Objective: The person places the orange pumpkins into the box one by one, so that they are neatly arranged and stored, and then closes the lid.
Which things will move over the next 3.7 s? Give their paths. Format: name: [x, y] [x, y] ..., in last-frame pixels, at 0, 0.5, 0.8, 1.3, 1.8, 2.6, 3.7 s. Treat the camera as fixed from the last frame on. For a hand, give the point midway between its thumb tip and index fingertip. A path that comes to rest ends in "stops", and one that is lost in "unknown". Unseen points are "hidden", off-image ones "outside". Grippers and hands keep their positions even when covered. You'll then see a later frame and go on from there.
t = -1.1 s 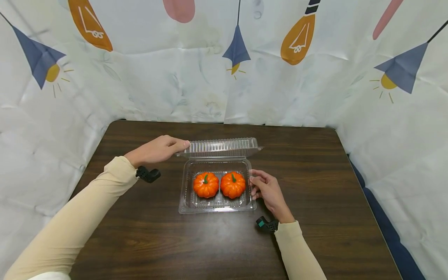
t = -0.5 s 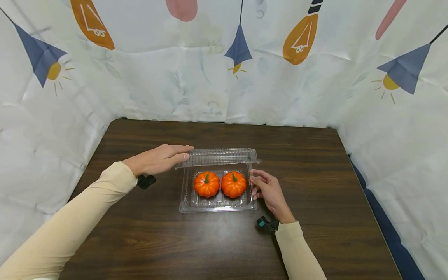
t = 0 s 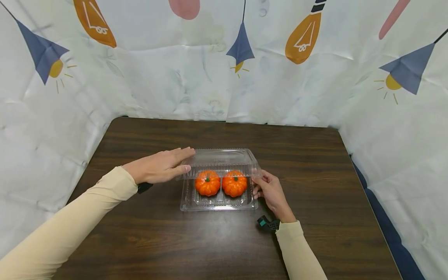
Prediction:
left hand: [185, 161] [185, 169] [185, 175] [186, 184] [187, 187] [184, 185] unknown
right hand: [245, 177] [245, 174] [245, 174] [250, 176] [250, 194] [245, 212] unknown

